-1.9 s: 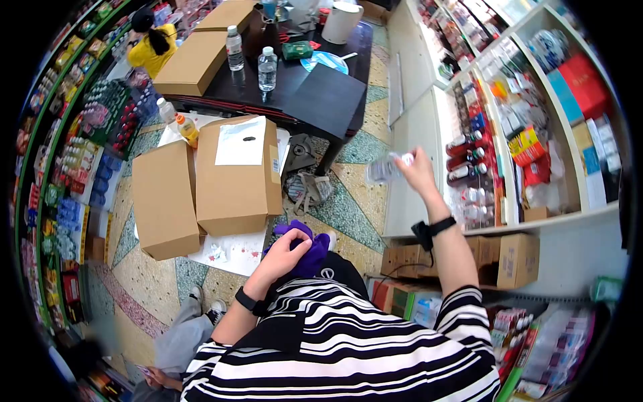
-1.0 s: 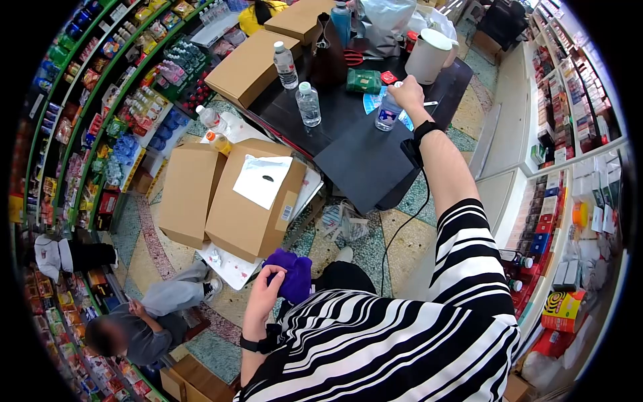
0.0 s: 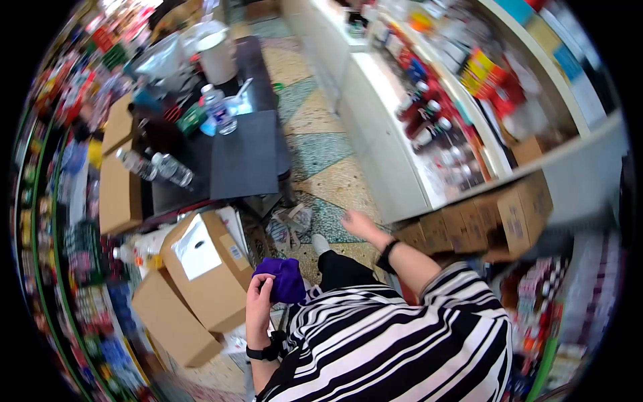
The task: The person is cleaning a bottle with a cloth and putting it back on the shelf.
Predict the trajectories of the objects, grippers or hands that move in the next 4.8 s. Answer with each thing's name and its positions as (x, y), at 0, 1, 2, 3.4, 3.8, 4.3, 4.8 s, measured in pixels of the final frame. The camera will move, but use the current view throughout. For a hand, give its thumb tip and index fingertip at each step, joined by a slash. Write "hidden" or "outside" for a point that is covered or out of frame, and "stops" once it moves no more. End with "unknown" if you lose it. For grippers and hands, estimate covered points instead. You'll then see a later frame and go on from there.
purple cloth: (282, 279) (437, 354) (434, 369) (268, 261) (274, 244) (275, 240) (300, 258)
left hand: (267, 279)/(272, 279) (441, 348)/(438, 346) (442, 360)/(437, 362) (263, 261)/(266, 261) (264, 246)/(268, 245) (270, 238)/(272, 239) (297, 253)/(298, 255)

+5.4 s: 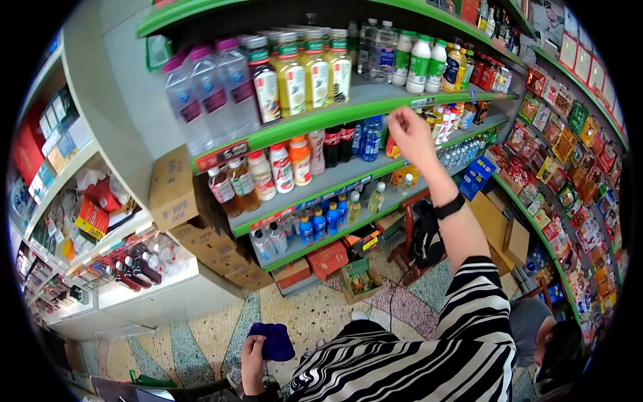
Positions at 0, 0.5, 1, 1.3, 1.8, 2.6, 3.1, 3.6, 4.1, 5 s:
purple cloth: (272, 341) (350, 296) (349, 292) (344, 289) (308, 315) outside outside outside (163, 377) (262, 337)
clear water bottle with blue label: (383, 53) (383, 53) (381, 60) (388, 60) (389, 167) (140, 371) outside stops
left hand: (260, 339)/(266, 340) (336, 295)/(340, 296) (342, 294)/(338, 293) (331, 287)/(335, 290) (301, 309)/(304, 308) outside outside outside (159, 379)/(163, 379) (248, 330)/(253, 333)
right hand: (391, 119)/(392, 120) (385, 47)/(391, 38) (378, 32)/(382, 19) (389, 27)/(394, 26) (407, 114)/(409, 116) (122, 369)/(120, 363) outside outside/(106, 400) (205, 328)/(208, 325) (413, 178)/(415, 173)

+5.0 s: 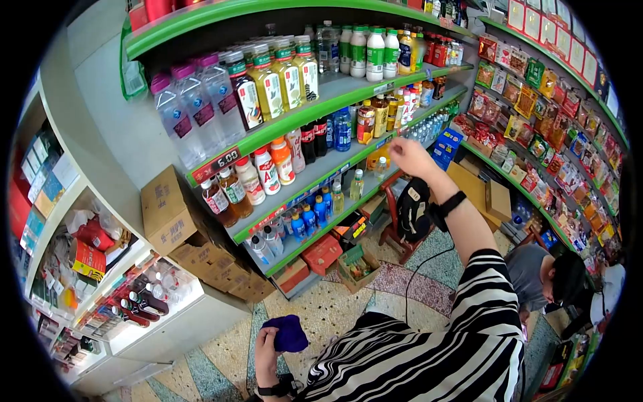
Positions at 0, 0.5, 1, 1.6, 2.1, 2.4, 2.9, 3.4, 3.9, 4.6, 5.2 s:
purple cloth: (286, 333) (350, 308) (338, 280) (283, 276) (293, 270) (307, 266) (340, 247) (323, 303) outside outside outside
clear water bottle with blue label: (328, 47) (328, 47) (328, 47) (328, 47) (328, 51) (330, 57) (416, 146) (363, 246) (280, 354) outside outside
left hand: (272, 329)/(277, 331) (332, 309)/(335, 309) (323, 281)/(325, 282) (266, 276)/(270, 277) (279, 271)/(282, 274) (291, 265)/(295, 266) (329, 248)/(332, 250) (315, 305)/(319, 306) outside outside outside
right hand: (391, 153)/(392, 149) (370, 90)/(370, 89) (349, 67)/(350, 64) (327, 38)/(332, 28) (319, 36)/(322, 19) (319, 44)/(323, 32) (420, 103)/(420, 96) (363, 238)/(364, 230) (271, 358)/(265, 348) outside outside

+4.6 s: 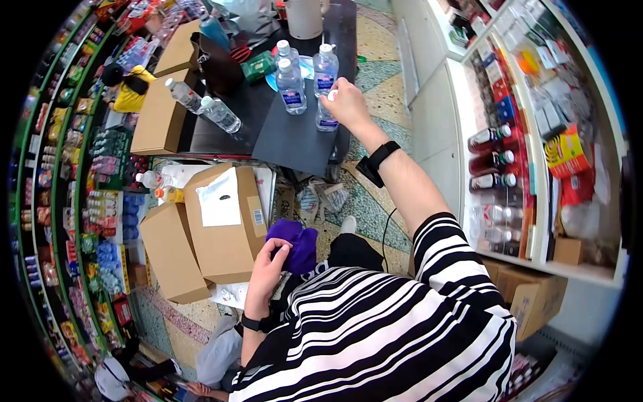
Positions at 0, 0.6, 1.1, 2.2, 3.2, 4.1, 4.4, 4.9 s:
purple cloth: (294, 245) (310, 244) (332, 281) outside (371, 394) (369, 384) (368, 384) (364, 385)
left hand: (287, 247)/(290, 248) (295, 243)/(301, 244) (323, 269)/(329, 269) outside (369, 393)/(370, 393) (372, 382)/(370, 384) (370, 383)/(369, 384) (367, 383)/(365, 384)
right hand: (322, 97)/(335, 91) (307, 91)/(324, 73) (367, 290)/(369, 291) (356, 396)/(356, 394) outside outside outside outside

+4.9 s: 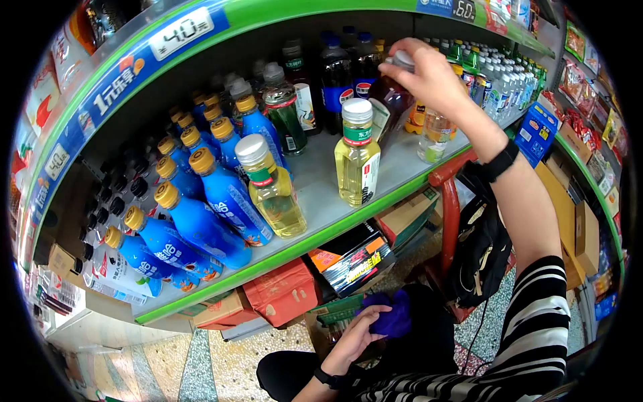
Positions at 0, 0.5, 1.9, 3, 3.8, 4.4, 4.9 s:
purple cloth: (389, 314) (398, 306) (485, 295) hidden hidden hidden hidden
dark red tea bottle: (387, 105) (482, 200) (458, 329) hidden hidden hidden hidden
left hand: (376, 314)/(389, 309) (382, 313)/(396, 305) (487, 336)/(460, 304) unknown
right hand: (384, 67)/(397, 53) (508, 175)/(524, 156) (499, 319)/(489, 310) unknown

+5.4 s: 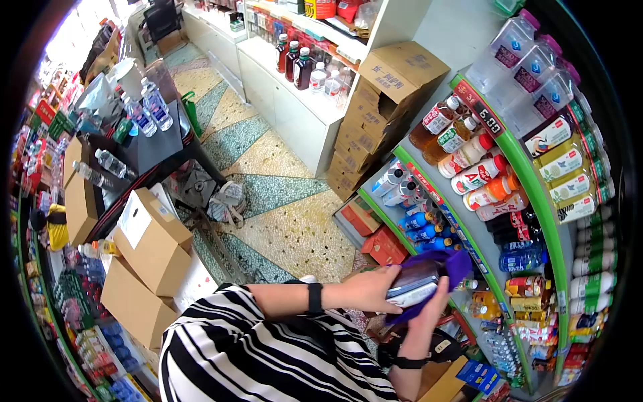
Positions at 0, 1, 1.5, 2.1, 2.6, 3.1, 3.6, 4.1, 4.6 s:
purple cloth: (442, 273) (271, 129) (256, 108) (287, 100) (342, 128) (440, 267) (453, 321) (479, 335) (498, 378)
dark red tea bottle: (415, 283) (270, 128) (247, 113) (261, 119) (301, 151) (394, 287) (494, 293) (508, 304) (485, 364)
left hand: (397, 309)/(397, 270) (260, 136)/(264, 136) (252, 125)/(245, 116) (249, 108)/(266, 128) (302, 129)/(309, 154) (416, 275)/(428, 255) (499, 280)/(489, 308) (513, 296)/(505, 314) (478, 373)/(490, 359)
right hand: (441, 277)/(446, 269) (290, 127)/(288, 137) (242, 119)/(240, 112) (301, 93)/(298, 98) (351, 129)/(340, 126) (439, 273)/(453, 278) (434, 315)/(462, 331) (467, 339)/(487, 343) (505, 373)/(515, 370)

